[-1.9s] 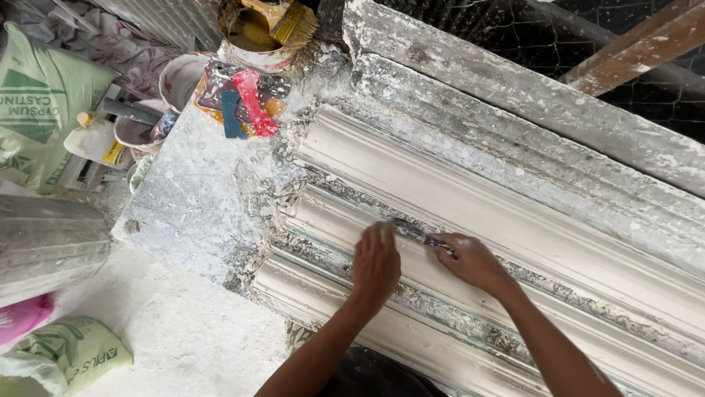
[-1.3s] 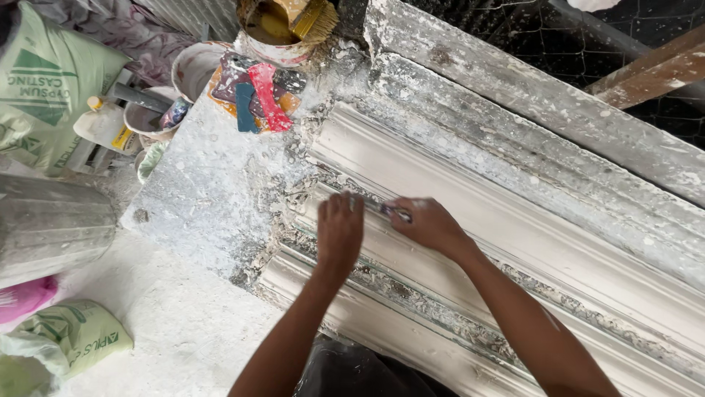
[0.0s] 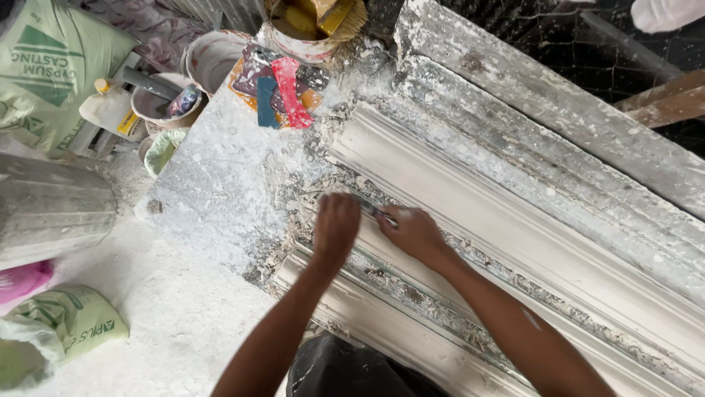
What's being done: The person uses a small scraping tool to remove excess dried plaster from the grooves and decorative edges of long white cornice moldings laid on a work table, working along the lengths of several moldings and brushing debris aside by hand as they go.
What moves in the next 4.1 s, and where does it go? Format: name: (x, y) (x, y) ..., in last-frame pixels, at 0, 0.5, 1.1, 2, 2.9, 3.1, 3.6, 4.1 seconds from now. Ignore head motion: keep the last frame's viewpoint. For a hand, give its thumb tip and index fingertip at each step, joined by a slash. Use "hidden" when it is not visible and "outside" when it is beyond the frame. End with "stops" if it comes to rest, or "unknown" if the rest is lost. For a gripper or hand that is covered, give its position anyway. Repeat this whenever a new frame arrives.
metal putty knife with purple handle: (370, 210) (387, 206) (389, 230) (438, 245) (604, 330) (646, 353) outside outside
left hand: (346, 216)/(352, 204) (352, 202)/(333, 183) (370, 237)/(371, 225) (425, 235)/(424, 232) (592, 320)/(597, 317) (632, 343)/(638, 341) outside outside
right hand: (379, 222)/(381, 214) (385, 203)/(387, 206) (483, 330)/(494, 321) (499, 344)/(527, 336) outside outside outside outside

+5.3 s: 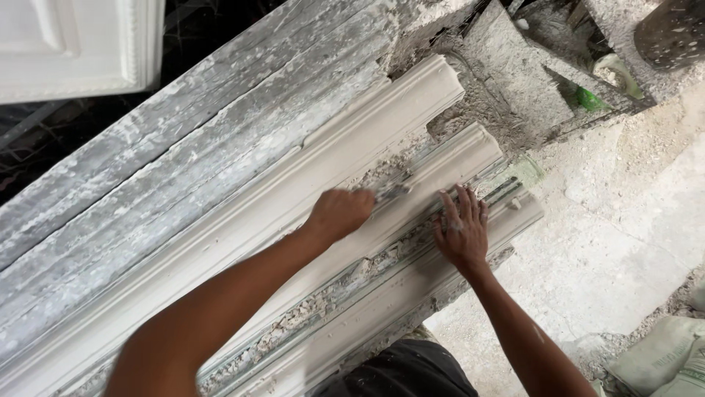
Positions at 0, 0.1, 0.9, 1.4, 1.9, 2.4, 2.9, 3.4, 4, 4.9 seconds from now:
metal putty knife with purple handle: (379, 196) (376, 199) (467, 145) (398, 214) (358, 287) (348, 284) (343, 280) (391, 252) (395, 250) (464, 207)
left hand: (362, 202)/(359, 202) (362, 204)/(359, 203) (456, 148)/(452, 149) (397, 232)/(391, 222) (352, 310)/(352, 291) (343, 304)/(345, 288) (346, 295)/(349, 278) (376, 280)/(379, 260) (398, 268)/(401, 246) (449, 231)/(453, 214)
right hand: (435, 217)/(446, 189) (432, 219)/(445, 191) (429, 227)/(439, 200) (431, 228)/(440, 202) (438, 230)/(447, 204) (437, 229)/(445, 204) (440, 228)/(446, 203) (482, 196)/(493, 172) (480, 200)/(493, 174) (488, 200)/(491, 177)

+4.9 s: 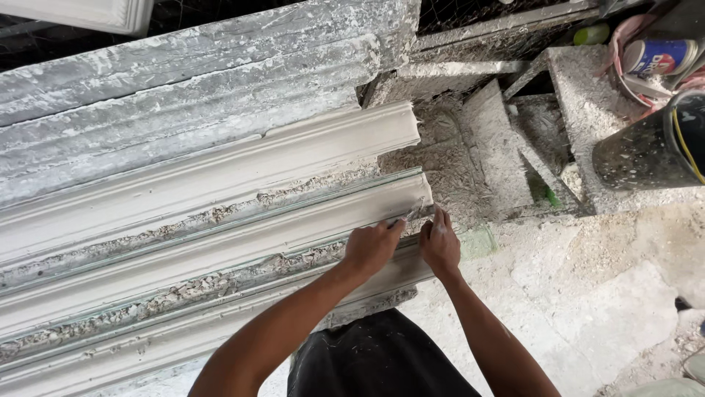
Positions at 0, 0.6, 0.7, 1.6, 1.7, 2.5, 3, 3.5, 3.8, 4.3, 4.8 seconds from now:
metal putty knife with purple handle: (401, 219) (407, 218) (415, 216) (235, 305) (212, 314) outside outside outside outside outside outside
left hand: (381, 237)/(390, 222) (395, 237)/(406, 219) (394, 235)/(404, 218) (252, 323)/(232, 312) (228, 330)/(212, 321) outside outside outside outside outside outside
right hand: (427, 223)/(436, 204) (431, 223)/(447, 201) (431, 223)/(448, 202) (463, 207)/(483, 200) (455, 194)/(469, 185) outside outside outside outside outside outside

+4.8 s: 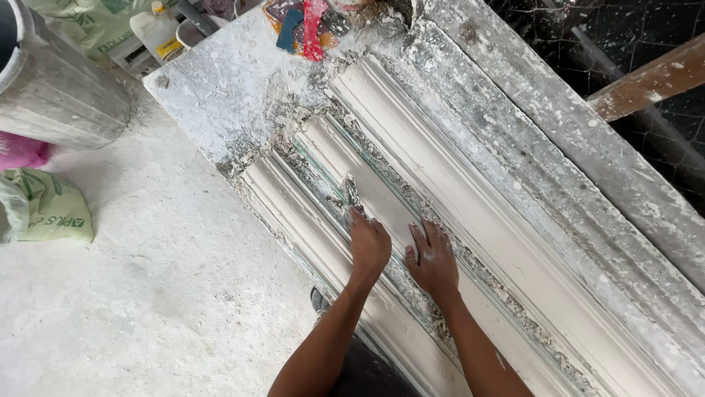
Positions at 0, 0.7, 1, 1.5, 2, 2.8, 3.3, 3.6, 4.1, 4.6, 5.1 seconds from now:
metal putty knife with purple handle: (354, 204) (349, 199) (340, 191) (322, 174) (319, 167) (334, 245) (342, 285) (355, 292) (354, 290) (288, 232) (296, 186)
left hand: (377, 225)/(354, 211) (363, 218)/(343, 201) (351, 199)/(328, 184) (340, 199)/(321, 189) (328, 170)/(306, 156) (336, 264)/(332, 257) (345, 304)/(343, 301) (354, 309)/(359, 309) (330, 299)/(340, 305) (282, 245)/(278, 236) (284, 194)/(292, 178)
right hand: (409, 246)/(414, 224) (408, 245)/(413, 223) (408, 246)/(413, 225) (408, 247)/(414, 225) (409, 247)/(414, 224) (406, 241)/(414, 220) (369, 267)/(365, 255) (387, 275)/(392, 279) (369, 284)/(376, 286) (331, 229)/(333, 232) (420, 304)/(445, 292)

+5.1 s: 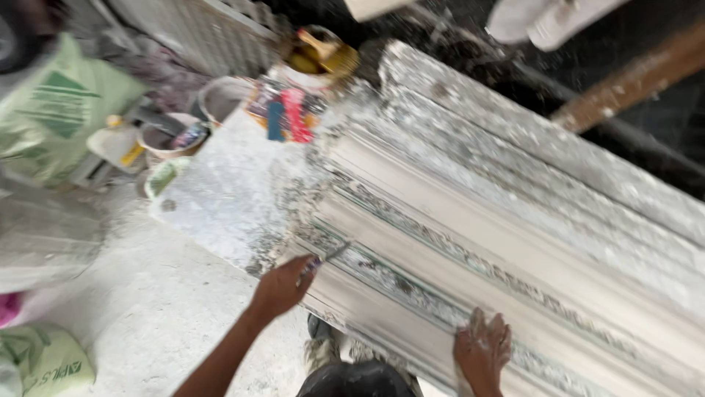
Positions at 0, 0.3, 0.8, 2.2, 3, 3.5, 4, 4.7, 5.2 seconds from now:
metal putty knife with purple handle: (321, 261) (324, 242) (335, 242) (401, 285) (437, 307) (450, 314) (460, 310) (503, 342) (511, 348)
left hand: (313, 272)/(314, 254) (300, 251)/(320, 245) (315, 253)/(333, 252) (380, 291)/(390, 292) (418, 314)/(428, 314) (431, 324)/(442, 324) (440, 327)/(454, 313) (485, 353)/(494, 349) (495, 358)/(501, 352)
right hand: (462, 329)/(479, 310) (489, 354)/(502, 340) (487, 357)/(501, 339) (509, 363)/(528, 355) (504, 364)/(527, 354) (500, 361)/(526, 354) outside stops

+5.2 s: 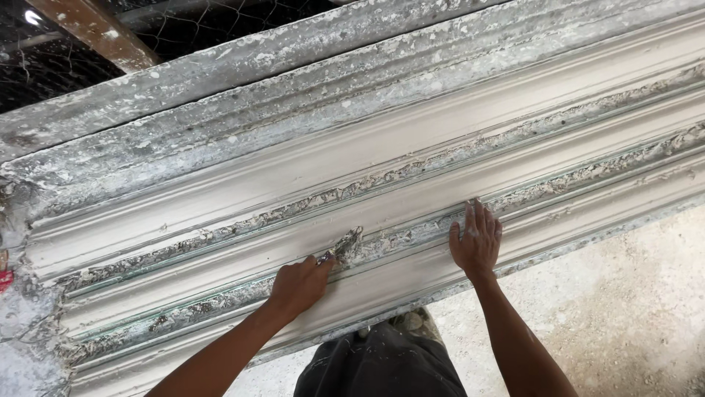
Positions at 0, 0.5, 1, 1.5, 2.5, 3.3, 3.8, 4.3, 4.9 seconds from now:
metal putty knife with purple handle: (336, 251) (369, 235) (421, 215) (481, 199) (539, 175) (579, 166) (598, 163) (622, 214) (645, 267)
left hand: (326, 274)/(334, 261) (359, 254)/(366, 240) (416, 236)/(422, 224) (477, 217)/(471, 217) (532, 192)/(537, 183) (580, 183)/(582, 175) (600, 179)/(604, 166) (638, 221)/(605, 213) (662, 267)/(630, 279)
right hand: (456, 223)/(471, 202) (491, 216)/(502, 196) (562, 184)/(571, 164) (562, 189)/(573, 168) (663, 164)/(674, 146) (677, 146)/(686, 127) (681, 144)/(685, 126) (628, 149)/(616, 144) (622, 208)/(606, 210)

